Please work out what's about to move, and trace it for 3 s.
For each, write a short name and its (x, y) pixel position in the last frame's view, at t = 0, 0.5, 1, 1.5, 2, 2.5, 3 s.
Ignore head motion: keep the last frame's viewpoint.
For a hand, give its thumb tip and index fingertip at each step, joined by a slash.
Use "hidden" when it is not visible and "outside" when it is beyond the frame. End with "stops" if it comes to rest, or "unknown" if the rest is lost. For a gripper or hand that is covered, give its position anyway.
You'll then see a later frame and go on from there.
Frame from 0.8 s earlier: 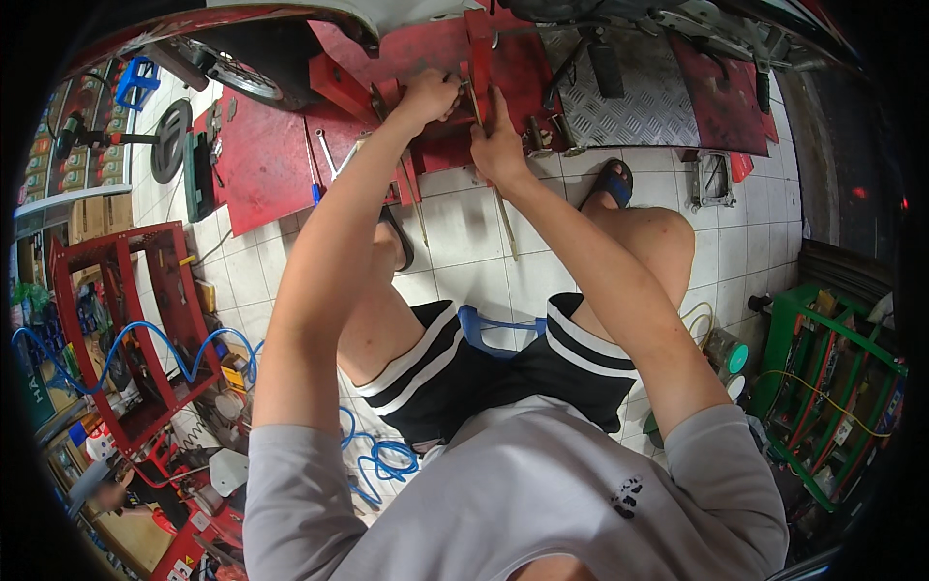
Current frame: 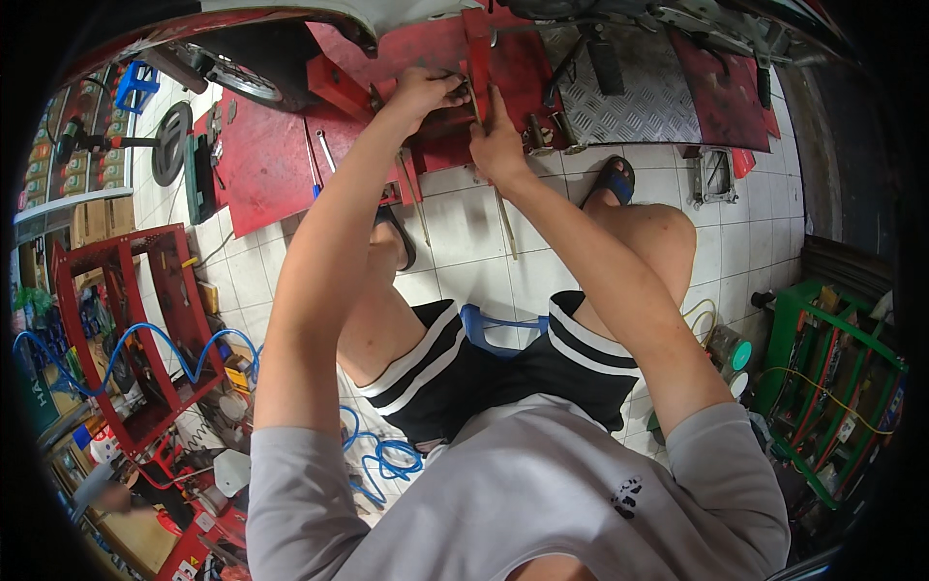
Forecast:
small metal pin: (462, 90) (441, 95) (535, 127) hidden hidden hidden hidden
left hand: (459, 76)/(465, 81) (439, 82)/(440, 89) (523, 118)/(524, 111) (515, 120)/(508, 106) (499, 128)/(488, 118) stops
right hand: (472, 131)/(493, 87) (466, 132)/(488, 91) (449, 123)/(468, 96) (445, 126)/(477, 85) (441, 129)/(456, 91) (443, 129)/(467, 87) (455, 121)/(462, 85)

